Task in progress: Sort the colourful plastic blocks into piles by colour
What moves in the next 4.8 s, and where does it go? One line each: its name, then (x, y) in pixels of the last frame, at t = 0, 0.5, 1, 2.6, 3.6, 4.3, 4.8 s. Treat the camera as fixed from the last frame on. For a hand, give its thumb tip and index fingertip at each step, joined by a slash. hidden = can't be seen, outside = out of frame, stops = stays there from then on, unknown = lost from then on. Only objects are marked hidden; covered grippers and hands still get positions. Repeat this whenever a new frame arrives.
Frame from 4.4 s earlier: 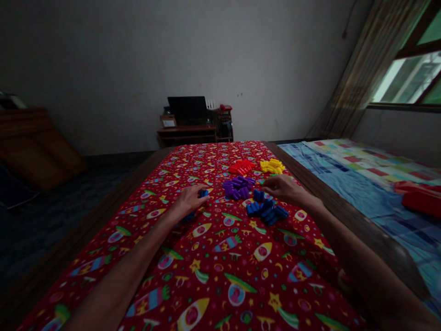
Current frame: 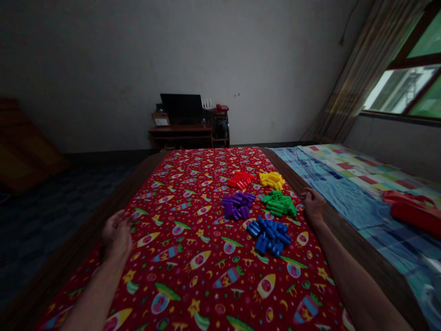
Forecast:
pile of multicoloured blocks: (258, 205) (258, 205) (246, 211) (200, 229) (178, 237) (174, 212) (175, 222)
left hand: (131, 220)/(124, 215) (131, 219)/(126, 216) (135, 217)/(131, 214) (247, 273)/(254, 253) (180, 239)/(184, 219) (167, 223)/(172, 209) (160, 198)/(160, 193)
right hand: (308, 192)/(304, 189) (279, 164)/(268, 169) (220, 172)/(215, 177) (200, 188)/(190, 193) (183, 193)/(178, 192) (178, 223)/(173, 209) (179, 188)/(179, 188)

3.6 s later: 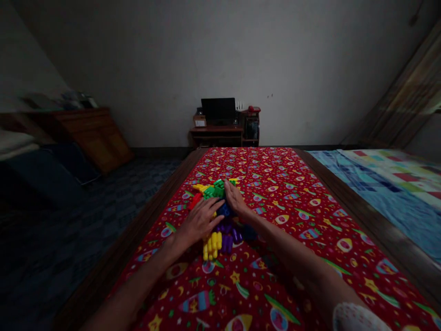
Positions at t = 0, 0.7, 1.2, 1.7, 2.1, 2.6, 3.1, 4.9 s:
pile of multicoloured blocks: (220, 216) (217, 196) (216, 206) (214, 212) (214, 212) (215, 210) (216, 210) (218, 217)
left hand: (222, 218)/(225, 203) (211, 204)/(215, 193) (205, 183)/(203, 180) (201, 178)/(210, 175) (207, 241)/(195, 207) (208, 204)/(202, 184) (218, 211)/(213, 188) (229, 173)/(231, 175)
right hand: (226, 180)/(220, 180) (220, 205)/(216, 194) (219, 177)/(218, 177) (221, 174)/(209, 179) (225, 220)/(225, 198) (242, 193)/(236, 187) (229, 216)/(217, 212) (275, 193)/(270, 193)

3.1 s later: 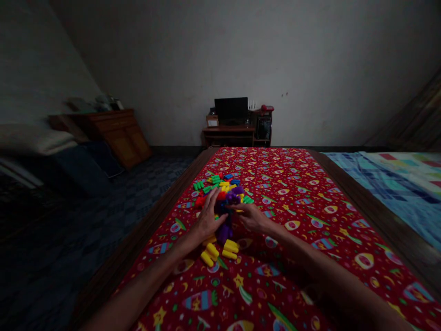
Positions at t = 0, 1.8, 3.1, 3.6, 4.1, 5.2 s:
pile of multicoloured blocks: (223, 210) (226, 216) (252, 200) (256, 199) (264, 202) (272, 200)
left hand: (225, 211)/(221, 187) (238, 173)/(240, 175) (268, 211)/(264, 185) (224, 185)/(227, 182) (240, 164)/(243, 168) (314, 245)/(326, 237)
right hand: (236, 216)/(224, 212) (286, 196)/(280, 195) (310, 194)/(303, 191) (310, 192)/(303, 190) (310, 192)/(302, 189) (314, 190)/(306, 188)

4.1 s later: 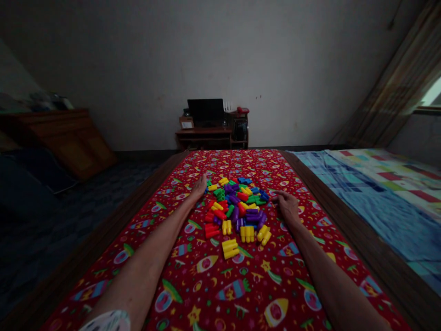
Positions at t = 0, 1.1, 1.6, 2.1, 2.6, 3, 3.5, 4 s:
yellow block: hidden hidden hidden (250, 205) (277, 187) (288, 182) (289, 184) hidden
yellow block: hidden hidden hidden hidden (250, 192) (250, 192) (261, 181) (288, 183)
left hand: (208, 171)/(214, 174) (279, 257)/(291, 246) (263, 216)/(268, 207) (221, 188)/(223, 188) (208, 193)/(214, 191) (211, 196)/(215, 194) (211, 197)/(215, 196) (211, 198)/(216, 197)
right hand: (279, 196)/(272, 193) (282, 194)/(275, 191) (266, 191)/(256, 193) (250, 210)/(247, 201) (280, 185)/(276, 184) (285, 183)/(284, 180) (262, 184)/(261, 184) (290, 174)/(288, 171)

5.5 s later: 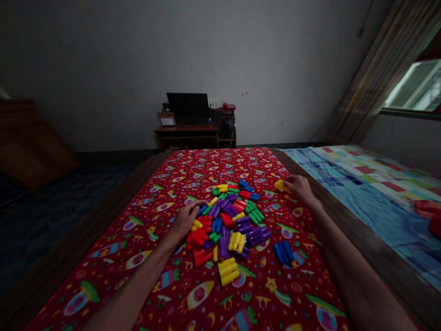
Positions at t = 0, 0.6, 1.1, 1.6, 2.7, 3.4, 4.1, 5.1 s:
yellow block: (238, 216) (238, 219) (275, 182) hidden hidden hidden hidden hidden
yellow block: (196, 225) (196, 225) (198, 224) (224, 215) hidden hidden hidden hidden
left hand: (201, 207)/(207, 204) (206, 209)/(210, 204) (197, 229)/(199, 226) (227, 217)/(226, 211) (213, 220)/(211, 221) unknown
right hand: (285, 182)/(284, 183) (242, 220)/(240, 222) (278, 183)/(279, 188) (225, 216)/(219, 214) (225, 237)/(221, 228) (289, 182)/(290, 186) (241, 202)/(235, 201) (236, 213)/(230, 211)

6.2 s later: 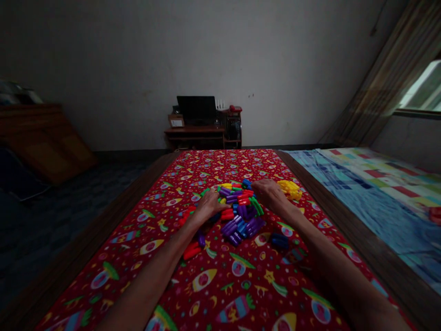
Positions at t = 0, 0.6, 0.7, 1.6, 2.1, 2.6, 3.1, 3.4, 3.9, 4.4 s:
yellow block: (226, 186) (226, 186) (226, 186) (226, 186) (233, 184) (282, 175) hidden hidden hidden hidden
right hand: (257, 190)/(255, 196) (235, 205)/(231, 191) (236, 207)/(231, 198) (279, 180)/(282, 183) (256, 187)/(253, 183) (282, 179)/(279, 174) (267, 178)/(265, 183) (238, 197)/(235, 191) (274, 188)/(273, 185) (278, 187)/(275, 187)

